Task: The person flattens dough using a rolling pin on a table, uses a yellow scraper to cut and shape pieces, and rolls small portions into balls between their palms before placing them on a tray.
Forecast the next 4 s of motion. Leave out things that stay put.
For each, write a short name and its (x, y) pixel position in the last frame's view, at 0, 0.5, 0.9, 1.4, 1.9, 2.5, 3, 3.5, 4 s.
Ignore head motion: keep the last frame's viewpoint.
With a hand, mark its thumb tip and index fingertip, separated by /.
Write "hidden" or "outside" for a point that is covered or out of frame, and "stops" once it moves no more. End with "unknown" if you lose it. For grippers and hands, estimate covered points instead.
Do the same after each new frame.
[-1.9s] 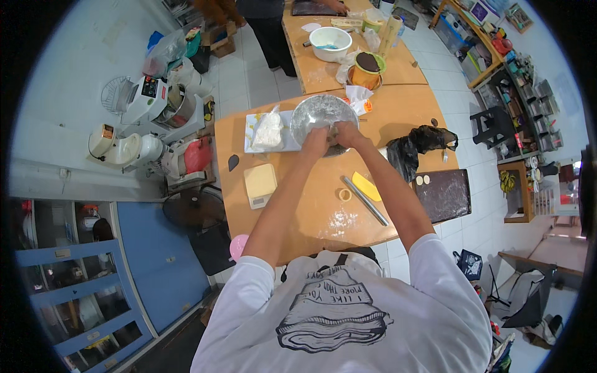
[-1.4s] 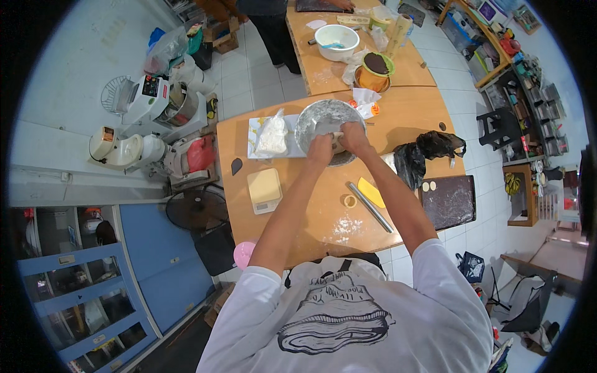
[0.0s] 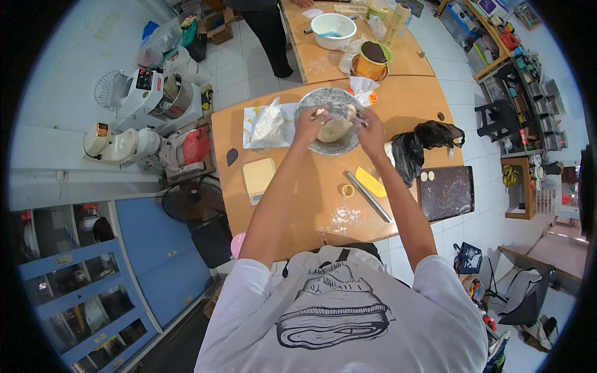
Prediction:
small dough piece: (351, 112) (333, 161) (317, 201) (336, 217) (329, 229) (333, 237) (333, 237) hidden hidden
left hand: (329, 116)/(329, 110) (319, 173)/(329, 172) (319, 197)/(323, 194) (327, 212)/(333, 204) (331, 230)/(333, 219) (332, 240)/(332, 229) (319, 214)/(330, 196) (321, 242)/(328, 201) (301, 296)/(286, 205)
right hand: (355, 117)/(357, 112) (328, 193)/(324, 179) (333, 213)/(337, 191) (340, 223)/(339, 209) (337, 228)/(330, 222) (335, 240)/(329, 231) (341, 239)/(338, 225) (335, 270)/(335, 216) (347, 270)/(343, 211)

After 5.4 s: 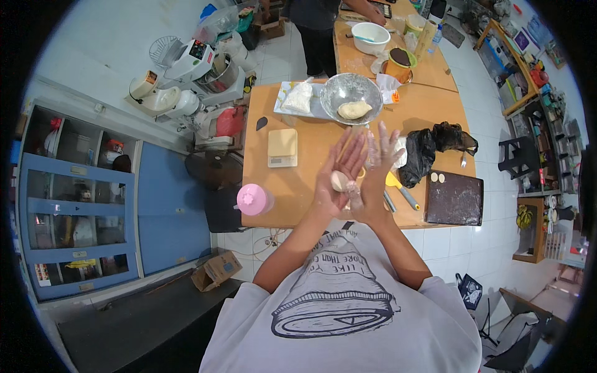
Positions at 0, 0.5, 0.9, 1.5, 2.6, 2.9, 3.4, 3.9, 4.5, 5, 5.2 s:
small dough piece: (339, 181) (332, 190) (319, 172) (325, 182) hidden hidden hidden hidden hidden hidden (335, 181)
left hand: (327, 145)/(349, 130) (300, 161)/(344, 136) (288, 143)/(320, 126) (313, 147)/(334, 142) (302, 148)/(333, 128) (313, 172)/(326, 140) (319, 180)/(326, 146) (327, 190)/(328, 130) (326, 207)/(320, 130) (322, 182)/(334, 145) (317, 150)/(342, 136)
right hand: (343, 181)/(372, 132) (326, 194)/(350, 160) (334, 183)/(357, 146) (336, 175)/(334, 164) (318, 175)/(327, 134) (330, 158)/(336, 128) (335, 161)/(338, 123) (347, 159)/(341, 123) (347, 164)/(345, 116) (344, 169)/(340, 120) (347, 147)/(351, 105)

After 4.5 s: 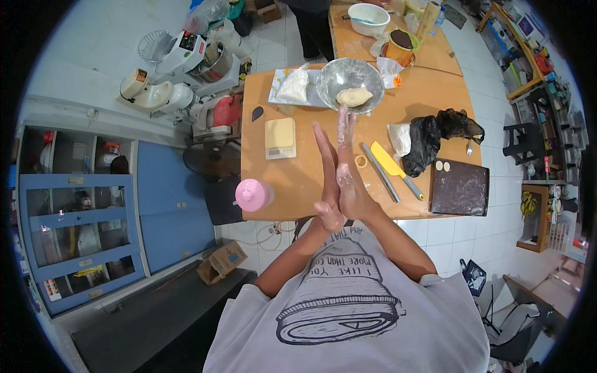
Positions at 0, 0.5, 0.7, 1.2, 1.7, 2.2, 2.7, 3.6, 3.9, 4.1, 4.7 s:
small dough piece: hidden hidden (332, 180) (326, 182) (321, 185) (316, 187) (328, 189) hidden hidden hidden hidden
left hand: (320, 219)/(313, 129) (317, 185)/(330, 141) (311, 149)/(339, 130) (305, 163)/(342, 143) (321, 150)/(322, 132) (283, 160)/(316, 144) (304, 152)/(331, 141) (285, 158)/(309, 129) (271, 163)/(308, 117) (280, 161)/(309, 115) unknown
right hand: (343, 170)/(340, 112) (340, 175)/(335, 117) (343, 150)/(347, 100) (315, 154)/(328, 115) (330, 171)/(328, 147) (324, 199)/(312, 182) (320, 198)/(319, 161) (292, 169)/(309, 125) (317, 168)/(323, 106) (318, 192)/(327, 125) (330, 180)/(337, 130)

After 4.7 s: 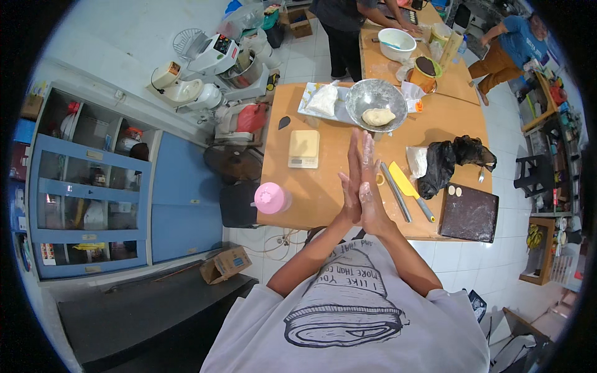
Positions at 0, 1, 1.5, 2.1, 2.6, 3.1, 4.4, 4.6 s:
right hand: (358, 183)/(368, 139) (343, 211)/(352, 154) (351, 192)/(360, 146) (343, 190)/(352, 143) (347, 195)/(355, 148) (346, 181)/(354, 147) (353, 208)/(351, 194) (359, 207)/(358, 194)

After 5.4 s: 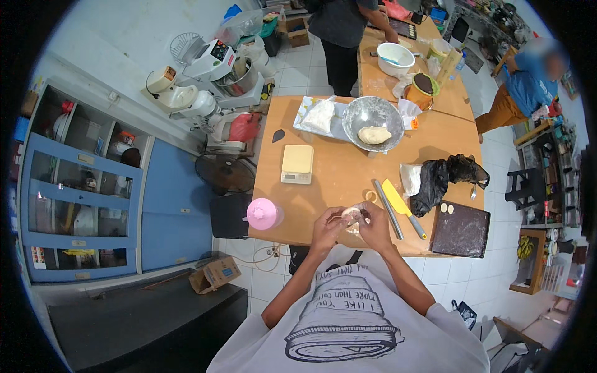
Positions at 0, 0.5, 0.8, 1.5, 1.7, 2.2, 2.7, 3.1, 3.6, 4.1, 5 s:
small dough piece: (350, 216) (349, 208) (346, 202) (354, 209) (357, 212) (356, 213) (352, 224) (350, 227) (349, 227) (352, 224) (338, 212)
left hand: (347, 217)/(346, 211) (344, 208)/(343, 200) (343, 209)/(342, 201) (350, 217)/(347, 198) (354, 220)/(353, 202) (351, 217)/(348, 205) (346, 229)/(342, 213) (346, 233)/(343, 223) (347, 232)/(342, 221) (345, 230)/(344, 220) (334, 213)/(336, 208)
right hand: (352, 214)/(353, 208) (352, 210)/(352, 202) (351, 207)/(352, 196) (353, 214)/(354, 204) (354, 216)/(355, 208) (358, 218)/(356, 208) (356, 227)/(353, 219) (351, 226)/(351, 219) (350, 227)/(348, 218) (352, 225)/(353, 215) (347, 224)/(343, 215)

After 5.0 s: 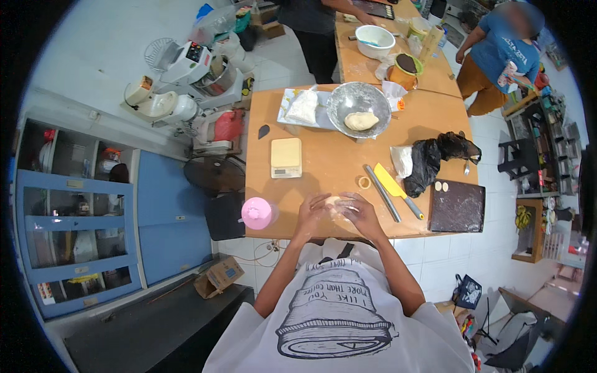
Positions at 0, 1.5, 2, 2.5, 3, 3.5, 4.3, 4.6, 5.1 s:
small dough piece: (333, 202) (334, 191) stops
metal rolling pin: (382, 193) (382, 193) (382, 193) (377, 186) (342, 205) (330, 193) (334, 186) (333, 183) (335, 188)
left hand: (329, 204)/(330, 198) (327, 214)/(329, 193) (340, 199)/(333, 181) (349, 210)/(337, 198) (324, 209)/(323, 191) (311, 200)/(314, 189) (325, 180)/(319, 164) (325, 173)/(320, 157) (327, 184)/(321, 168)
right hand: (343, 213)/(338, 204) (339, 214)/(334, 198) (386, 212)/(389, 202) (383, 211)/(387, 201) (361, 213)/(358, 202) (352, 199)/(349, 190) (348, 180)/(351, 163) (350, 176)/(353, 157) (348, 183)/(351, 167)

